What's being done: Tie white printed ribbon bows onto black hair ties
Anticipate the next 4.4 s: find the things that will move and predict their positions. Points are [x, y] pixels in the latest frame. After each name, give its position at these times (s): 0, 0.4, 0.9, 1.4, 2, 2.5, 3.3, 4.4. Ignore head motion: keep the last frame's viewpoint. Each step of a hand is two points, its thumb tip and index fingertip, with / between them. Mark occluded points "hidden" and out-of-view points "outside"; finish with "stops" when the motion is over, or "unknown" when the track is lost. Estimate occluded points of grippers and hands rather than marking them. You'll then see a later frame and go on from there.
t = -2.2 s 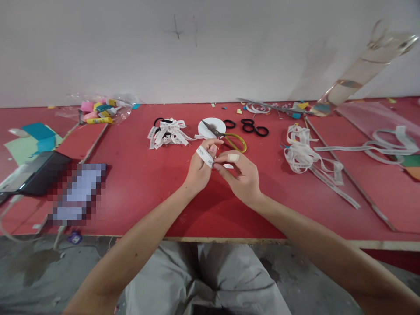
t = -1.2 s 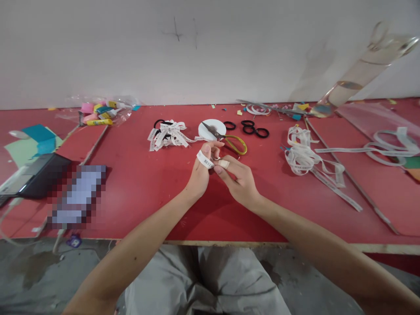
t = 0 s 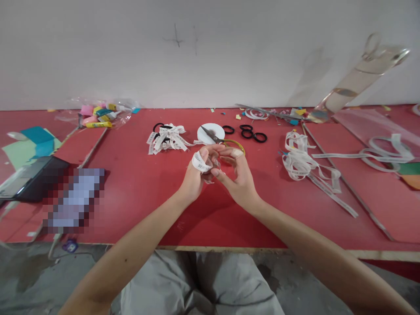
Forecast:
white printed ribbon strip: [202, 165] [197, 162] [196, 160] [206, 165] [206, 167] [203, 165] [200, 161] [208, 166]
left hand: [208, 148]/[222, 150] [195, 139]/[215, 143] [196, 140]/[217, 146] [214, 154]/[225, 150] [208, 150]/[226, 151] [206, 146]/[223, 152] [193, 140]/[223, 147] [214, 152]/[233, 158]
right hand: [214, 169]/[218, 157] [217, 164]/[216, 164] [216, 167]/[217, 158] [211, 175]/[213, 169] [212, 176]/[211, 165] [210, 178]/[208, 160] [222, 171]/[217, 164] [215, 174]/[213, 175]

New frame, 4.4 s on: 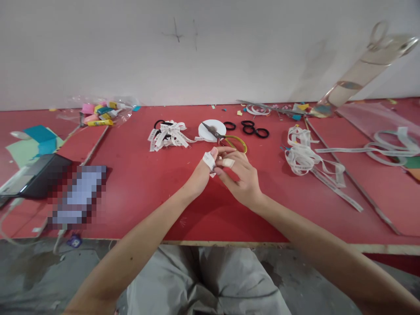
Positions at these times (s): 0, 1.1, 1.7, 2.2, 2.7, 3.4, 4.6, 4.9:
left hand: [216, 146]/[234, 152] [219, 148]/[233, 154] [205, 137]/[227, 149] [205, 136]/[227, 151] [215, 147]/[227, 146] [222, 163]/[225, 156] [216, 162]/[222, 160] [219, 160]/[224, 154]
right hand: [216, 168]/[215, 170] [216, 168]/[217, 170] [223, 162]/[226, 149] [227, 160]/[226, 147] [215, 170]/[215, 155] [215, 171]/[216, 155] [218, 168]/[212, 162] [220, 168]/[215, 160]

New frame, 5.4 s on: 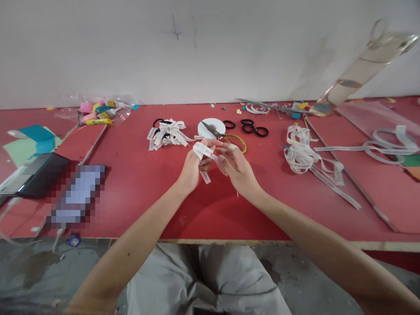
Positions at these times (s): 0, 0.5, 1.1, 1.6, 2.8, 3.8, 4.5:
white printed ribbon strip: [205, 153] [198, 152] [209, 159] stops
left hand: [207, 139]/[221, 149] [197, 134]/[217, 146] [213, 145]/[227, 151] [210, 143]/[229, 150] [211, 144]/[234, 150] [213, 145]/[233, 147] [213, 142]/[233, 144]
right hand: [221, 156]/[218, 147] [218, 160]/[218, 156] [216, 168]/[213, 161] [217, 167]/[209, 164] [218, 167]/[213, 170] [215, 167]/[215, 170] [219, 163]/[221, 157]

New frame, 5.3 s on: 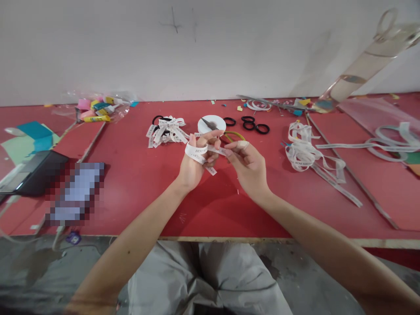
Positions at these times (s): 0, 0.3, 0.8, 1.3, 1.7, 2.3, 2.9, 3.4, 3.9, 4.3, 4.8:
white printed ribbon strip: [199, 153] [196, 153] [194, 152] [197, 153] [202, 156] [209, 162] [211, 163] [211, 160] [207, 163] [208, 165] [211, 162]
left hand: [192, 127]/[224, 134] [190, 128]/[224, 135] [186, 128]/[220, 137] [193, 132]/[224, 139] [201, 137]/[231, 144] [216, 145]/[238, 145] [217, 147]/[238, 147] [216, 145]/[235, 146] [214, 146]/[233, 142] [217, 147]/[236, 144] [216, 144]/[236, 145]
right hand: [227, 151]/[226, 149] [226, 155]/[224, 151] [226, 157]/[223, 154] [218, 174]/[216, 173] [213, 178]/[211, 173] [215, 170]/[216, 155] [216, 169]/[216, 156] [218, 168]/[216, 155] [216, 173]/[210, 164] [220, 170]/[209, 164] [223, 168]/[215, 163]

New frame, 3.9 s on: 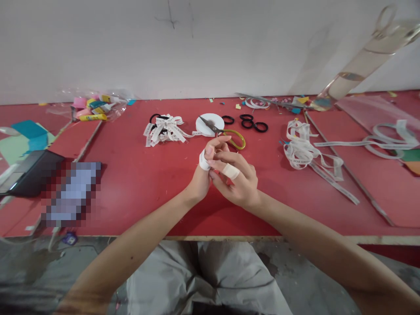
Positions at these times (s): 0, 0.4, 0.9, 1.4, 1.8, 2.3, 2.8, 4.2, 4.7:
white printed ribbon strip: [205, 162] [206, 163] [208, 160] [210, 161] [202, 157] [198, 155] [197, 154] [205, 160] [204, 158]
left hand: [211, 144]/[231, 140] [214, 145]/[234, 142] [213, 142]/[234, 143] [217, 146]/[236, 147] [210, 140]/[228, 140] [201, 140]/[222, 132] [195, 133]/[218, 120] [211, 141]/[230, 127] [211, 138]/[232, 130]
right hand: [214, 171]/[207, 162] [217, 169]/[206, 162] [221, 167]/[212, 161] [220, 168]/[213, 161] [222, 167]/[212, 165] [223, 166]/[214, 168] [225, 163]/[213, 165] [217, 183]/[205, 180] [213, 181]/[203, 173]

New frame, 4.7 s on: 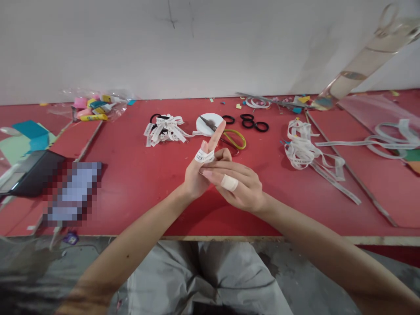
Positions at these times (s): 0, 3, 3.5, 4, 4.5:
white printed ribbon strip: [205, 157] hidden [224, 183] [224, 183] [223, 179]

